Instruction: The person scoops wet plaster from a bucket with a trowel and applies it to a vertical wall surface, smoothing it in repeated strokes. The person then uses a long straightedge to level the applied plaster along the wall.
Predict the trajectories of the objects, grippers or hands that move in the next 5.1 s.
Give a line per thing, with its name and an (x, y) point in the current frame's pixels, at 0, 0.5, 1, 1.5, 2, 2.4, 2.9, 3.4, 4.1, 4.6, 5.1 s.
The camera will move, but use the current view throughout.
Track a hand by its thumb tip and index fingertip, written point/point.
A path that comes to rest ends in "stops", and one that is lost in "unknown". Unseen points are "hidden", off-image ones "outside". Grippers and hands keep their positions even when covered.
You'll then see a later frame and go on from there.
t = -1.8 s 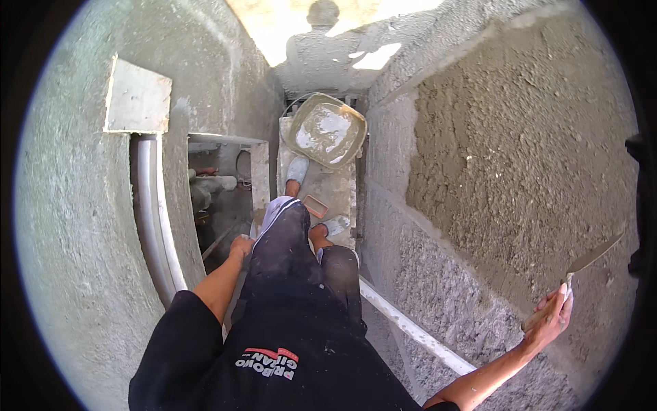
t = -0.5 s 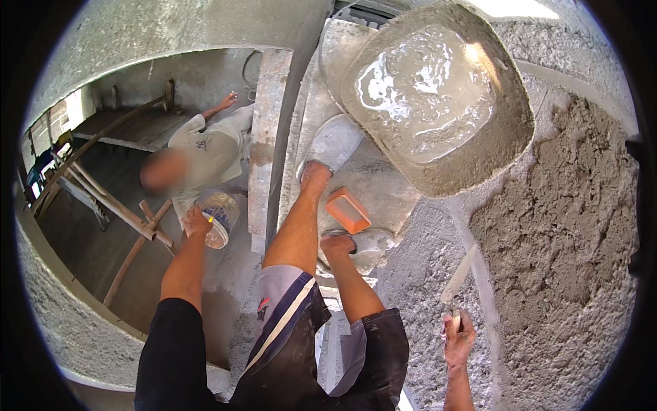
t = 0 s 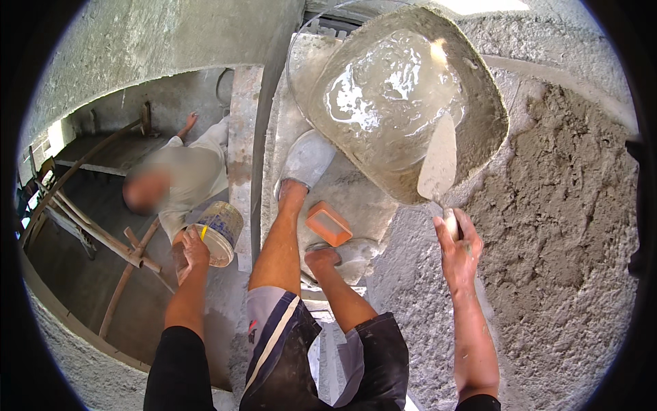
pointed steel trowel with wooden handle: (437, 177) (435, 87) (422, 114) (426, 118) (439, 143) (426, 140) (433, 116) (420, 124) hidden hidden (433, 104)
small paint pail with yellow handle: (217, 232) (206, 240) (217, 279) (262, 327) (283, 316) (285, 311) (272, 325) hidden hidden hidden (292, 326)
left hand: (200, 245)/(188, 225) (197, 279)/(182, 254) (217, 314)/(206, 287) (277, 348)/(257, 325) (298, 336)/(278, 315) (298, 333)/(276, 313) (285, 343)/(255, 321) (226, 339)/(194, 310) (175, 363)/(156, 327) (265, 399)/(235, 356) (272, 379)/(270, 339)
right hand: (439, 218)/(452, 211) (431, 113)/(440, 109) (423, 143)/(434, 132) (437, 153)/(449, 134) (457, 181)/(465, 162) (444, 178)/(453, 161) (436, 151)/(447, 142) (421, 175)/(428, 167) unknown

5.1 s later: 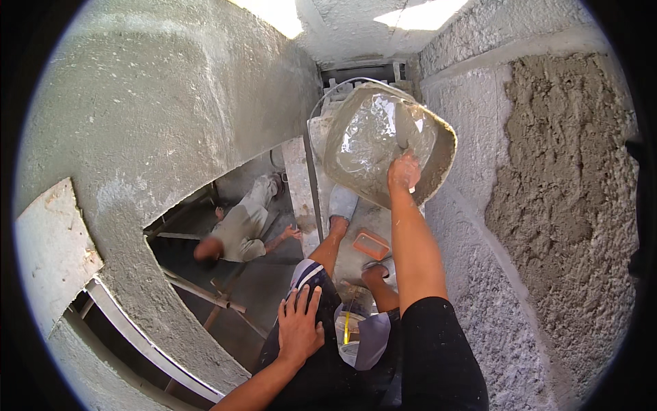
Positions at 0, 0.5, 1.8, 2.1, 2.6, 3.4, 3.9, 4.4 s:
pointed steel trowel with wooden handle: (406, 142) (413, 191) (405, 181) (388, 135) (429, 230) hidden (396, 199) (370, 152)
left hand: (319, 325)/(316, 290) (321, 316)/(321, 282) (317, 324)/(314, 285) (311, 318)/(307, 281) (322, 312)/(319, 276) (325, 326)/(313, 295) (320, 323)/(316, 285) (315, 318)/(311, 282)
right hand: (396, 160)/(403, 157) (416, 238)/(425, 231) (412, 211)/(421, 203) (378, 154)/(388, 145) (431, 282)/(447, 266) unknown

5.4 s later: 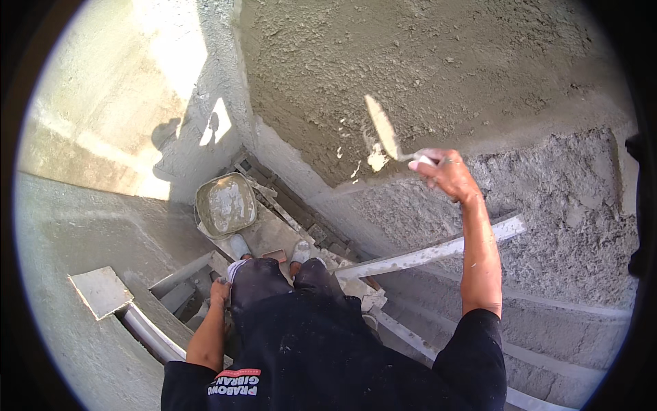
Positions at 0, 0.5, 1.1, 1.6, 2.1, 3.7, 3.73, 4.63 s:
pointed steel trowel with wooden handle: (389, 139) (374, 156) (430, 144) (403, 190) (470, 168) (454, 158) (460, 158) (266, 200)
left hand: (231, 280)/(223, 277) (225, 288)/(221, 286) (229, 302)/(230, 304) (215, 271)/(215, 268) (224, 285)/(224, 285) (227, 283)/(226, 282) (226, 284)/(226, 283) (238, 287)/(236, 276)
right hand: (426, 165)/(428, 166) (395, 180)/(402, 172) (449, 171)/(456, 162) (446, 232)/(449, 211) (490, 204)/(493, 194) (472, 185)/(478, 175) (479, 184)/(486, 174) (268, 214)/(278, 209)

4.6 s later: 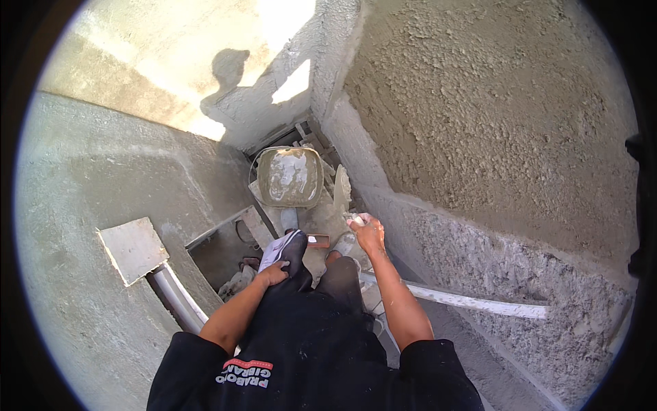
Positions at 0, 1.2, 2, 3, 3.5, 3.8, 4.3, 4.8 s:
pointed steel trowel with wooden handle: (343, 198) (289, 193) stops
long aluminium straightedge: (447, 298) (464, 292) (454, 308) (383, 163) (384, 143) (384, 141) (395, 142) (397, 141)
left hand: (289, 276)/(287, 262) (302, 244)/(293, 233) (395, 250)/(384, 261) (362, 106)/(361, 104) (350, 76)/(351, 76) (351, 72)/(348, 71) (354, 63)/(353, 59) (360, 57)/(357, 56)
right hand: (351, 222)/(360, 219) (478, 285)/(485, 309) (503, 360)/(514, 357) (432, 248)/(428, 245) (420, 212)/(416, 212) (422, 211)/(420, 210) (436, 217)/(434, 216) (441, 221)/(439, 220)

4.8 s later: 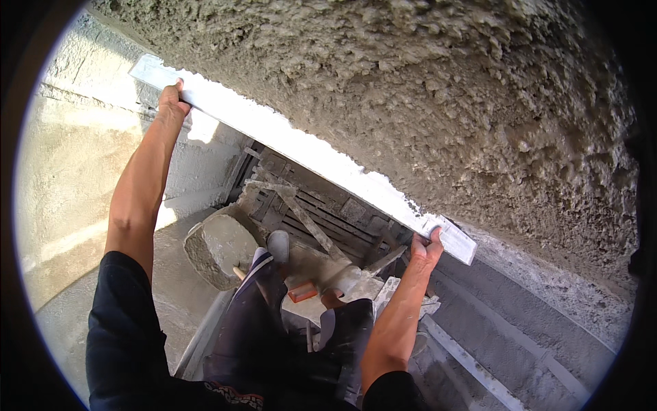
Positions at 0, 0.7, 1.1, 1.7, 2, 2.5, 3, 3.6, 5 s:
long aluminium straightedge: (308, 152) (301, 139) (299, 148) (305, 155) (285, 158) (301, 158) (348, 191) (443, 315) (330, 394)
left hand: (185, 77)/(185, 77) (184, 68)/(188, 68) (165, 67)/(163, 68) (147, 62)/(149, 60) (141, 62)/(144, 60) (131, 57)/(135, 51) (130, 55)/(141, 45) (123, 189)/(133, 162) (260, 331)/(283, 314)
right hand: (442, 227)/(439, 223) (472, 244)/(468, 238) (472, 244)/(470, 239) (487, 252)/(481, 244) (491, 269)/(489, 258) (491, 253)/(486, 245) (530, 291)/(526, 281) (574, 331)/(573, 320) outside

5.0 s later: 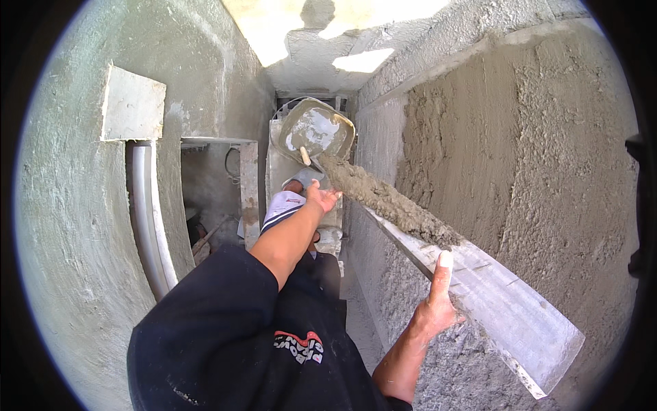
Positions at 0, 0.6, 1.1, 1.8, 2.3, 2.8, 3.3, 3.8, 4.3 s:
long aluminium straightedge: (421, 234) (417, 216) (436, 210) (510, 169) (491, 305) (421, 262) (441, 159) (448, 144) (464, 151)
left hand: (314, 176)/(333, 186) (305, 181)/(325, 196) (253, 186)/(263, 197) (250, 195)/(252, 198) (321, 175)/(328, 190) (384, 149)/(378, 152) (445, 92)/(436, 91) (455, 57)/(452, 59) (468, 41)/(464, 40)
right hand: (434, 260)/(466, 262) (419, 208)/(452, 208) (431, 194)/(474, 179) (556, 135)/(598, 121) (522, 350)/(539, 335) (447, 367)/(447, 357) (429, 268)/(426, 263) (431, 265)/(429, 262) (445, 270)/(443, 268)

